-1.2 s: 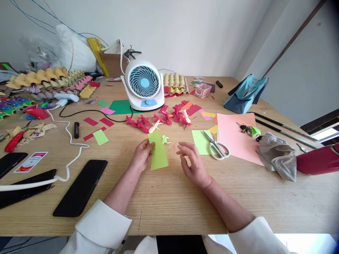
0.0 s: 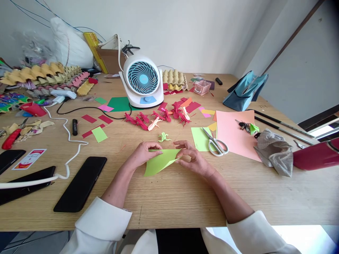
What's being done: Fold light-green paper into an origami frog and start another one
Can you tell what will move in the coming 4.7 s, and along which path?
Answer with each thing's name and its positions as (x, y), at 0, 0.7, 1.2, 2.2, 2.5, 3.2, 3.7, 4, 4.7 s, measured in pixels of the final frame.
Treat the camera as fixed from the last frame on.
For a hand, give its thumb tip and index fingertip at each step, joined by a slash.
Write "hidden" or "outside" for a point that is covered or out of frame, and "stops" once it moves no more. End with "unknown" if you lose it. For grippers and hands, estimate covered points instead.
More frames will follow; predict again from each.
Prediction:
light-green paper sheet: (160, 161) (166, 160) (166, 157) stops
right hand: (176, 162)/(176, 161) (175, 155)/(179, 155) (178, 152)/(179, 144) (182, 146)/(185, 147) (185, 144)/(184, 146) stops

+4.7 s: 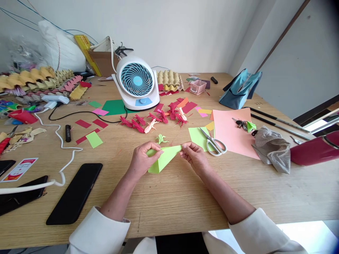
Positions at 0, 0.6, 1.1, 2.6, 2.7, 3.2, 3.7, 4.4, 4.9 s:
light-green paper sheet: (164, 158) (162, 159) (161, 167) (157, 163) stops
left hand: (161, 151)/(159, 153) (161, 152)/(159, 149) (161, 157)/(162, 153) (168, 178)/(171, 167) (168, 178)/(172, 167) (168, 179)/(172, 168) (169, 179)/(172, 168) (170, 186)/(171, 168) (169, 186)/(170, 167)
right hand: (183, 145)/(183, 148) (180, 155)/(179, 153) (184, 161)/(173, 161) (178, 163)/(170, 168) (178, 164)/(169, 167) (183, 158)/(175, 160) (174, 183)/(170, 165) (172, 191)/(171, 165) (171, 192)/(170, 167)

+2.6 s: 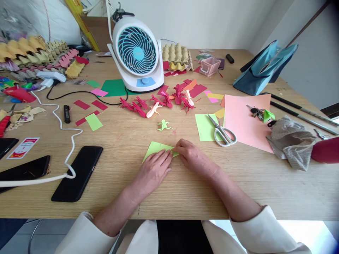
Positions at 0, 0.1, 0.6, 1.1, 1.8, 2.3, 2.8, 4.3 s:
light-green paper sheet: (158, 150) (158, 150) (160, 151) (157, 151) (157, 152) (157, 152) (158, 152) (165, 152)
left hand: (169, 166)/(174, 155) (170, 166)/(174, 155) (170, 167)/(174, 155) (170, 167)/(174, 155) (171, 174)/(174, 155) (170, 174)/(172, 155) (168, 176)/(170, 157) (159, 162)/(149, 145)
right hand: (181, 152)/(172, 156) (181, 152)/(171, 155) (187, 147)/(178, 148) (175, 171)/(172, 153) (173, 179)/(174, 153) (172, 180)/(172, 155) (172, 177)/(175, 152) (181, 162)/(179, 147)

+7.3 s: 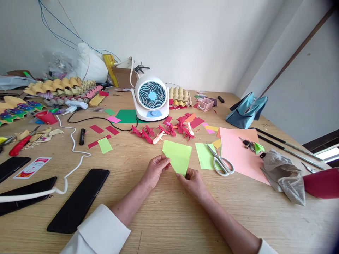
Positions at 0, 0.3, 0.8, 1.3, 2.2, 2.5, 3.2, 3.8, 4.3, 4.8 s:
light-green paper sheet: (178, 155) (172, 156) (160, 157) (170, 161) (161, 150) (160, 150) (163, 152) stops
white-handled scissors: (221, 162) (221, 162) (221, 162) (218, 159) (192, 171) (188, 178) stops
left hand: (171, 159)/(168, 162) (164, 153)/(161, 156) (159, 150)/(156, 149) (164, 157)/(166, 156) (158, 150)/(158, 144) (157, 150)/(157, 142) (161, 154)/(162, 145) stops
right hand: (177, 175)/(182, 179) (174, 181)/(181, 185) (203, 161)/(201, 162) (218, 161)/(223, 162) (185, 175)/(193, 180) (182, 181)/(190, 187) stops

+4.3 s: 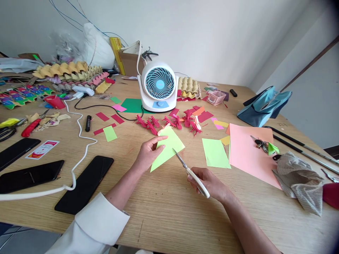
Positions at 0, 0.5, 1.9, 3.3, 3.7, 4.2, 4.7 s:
light-green paper sheet: (167, 145) (168, 146) (172, 151) (173, 153) (174, 154) (172, 158) (175, 161)
left hand: (166, 146)/(168, 138) (167, 146)/(168, 138) (173, 151)/(169, 146) (174, 152)/(171, 148) (175, 154)/(172, 149) (175, 154)/(173, 149) (178, 157)/(176, 152)

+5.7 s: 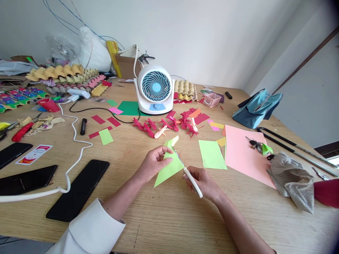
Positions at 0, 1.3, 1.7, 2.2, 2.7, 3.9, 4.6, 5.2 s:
light-green paper sheet: (169, 167) (172, 173) (172, 172) (173, 169) (179, 167) (181, 159) (179, 158) (176, 154)
white-handled scissors: (187, 172) (188, 172) (188, 170) (211, 153) (218, 154) (223, 161) stops
small light-green paper strip: (174, 141) (177, 145) (134, 137) stops
left hand: (175, 159)/(172, 154) (177, 163)/(175, 159) (177, 163)/(175, 159) (174, 161)/(174, 159) (174, 159)/(171, 154) (174, 157)/(169, 161) (167, 150)/(164, 154) (170, 153)/(167, 156)
right hand: (181, 174)/(188, 182) (181, 175)/(190, 182) (182, 174)/(191, 180) (210, 160)/(215, 160) (213, 157)/(214, 155) (183, 172)/(189, 176) (183, 175)/(191, 180) (184, 173)/(188, 178)

